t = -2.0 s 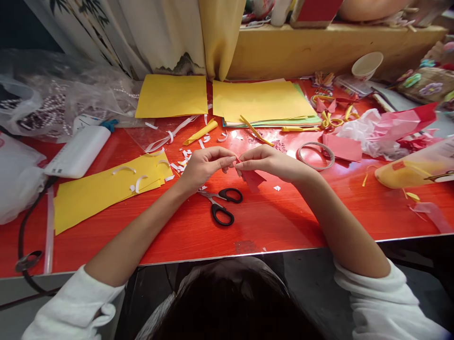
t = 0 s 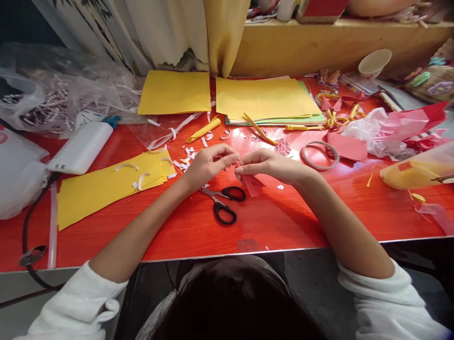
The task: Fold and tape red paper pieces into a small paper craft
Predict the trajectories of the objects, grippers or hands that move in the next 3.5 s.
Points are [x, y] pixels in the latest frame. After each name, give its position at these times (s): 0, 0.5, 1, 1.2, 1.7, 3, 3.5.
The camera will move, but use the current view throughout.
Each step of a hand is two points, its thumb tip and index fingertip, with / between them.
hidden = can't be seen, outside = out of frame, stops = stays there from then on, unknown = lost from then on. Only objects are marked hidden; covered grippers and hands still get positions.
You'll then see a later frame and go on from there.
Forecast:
folded red paper piece: [250, 182] [251, 182] [253, 181] [249, 181] [245, 169] [244, 157] [246, 160]
left hand: [240, 156]/[237, 162] [233, 147]/[231, 161] [240, 154]/[234, 171] [240, 152]/[235, 161] [238, 155]/[238, 152] stops
right hand: [235, 173]/[240, 182] [236, 174]/[243, 184] [237, 174]/[241, 182] [236, 177]/[243, 184] [235, 168]/[239, 175] [240, 160]/[237, 157] [245, 156]/[243, 154]

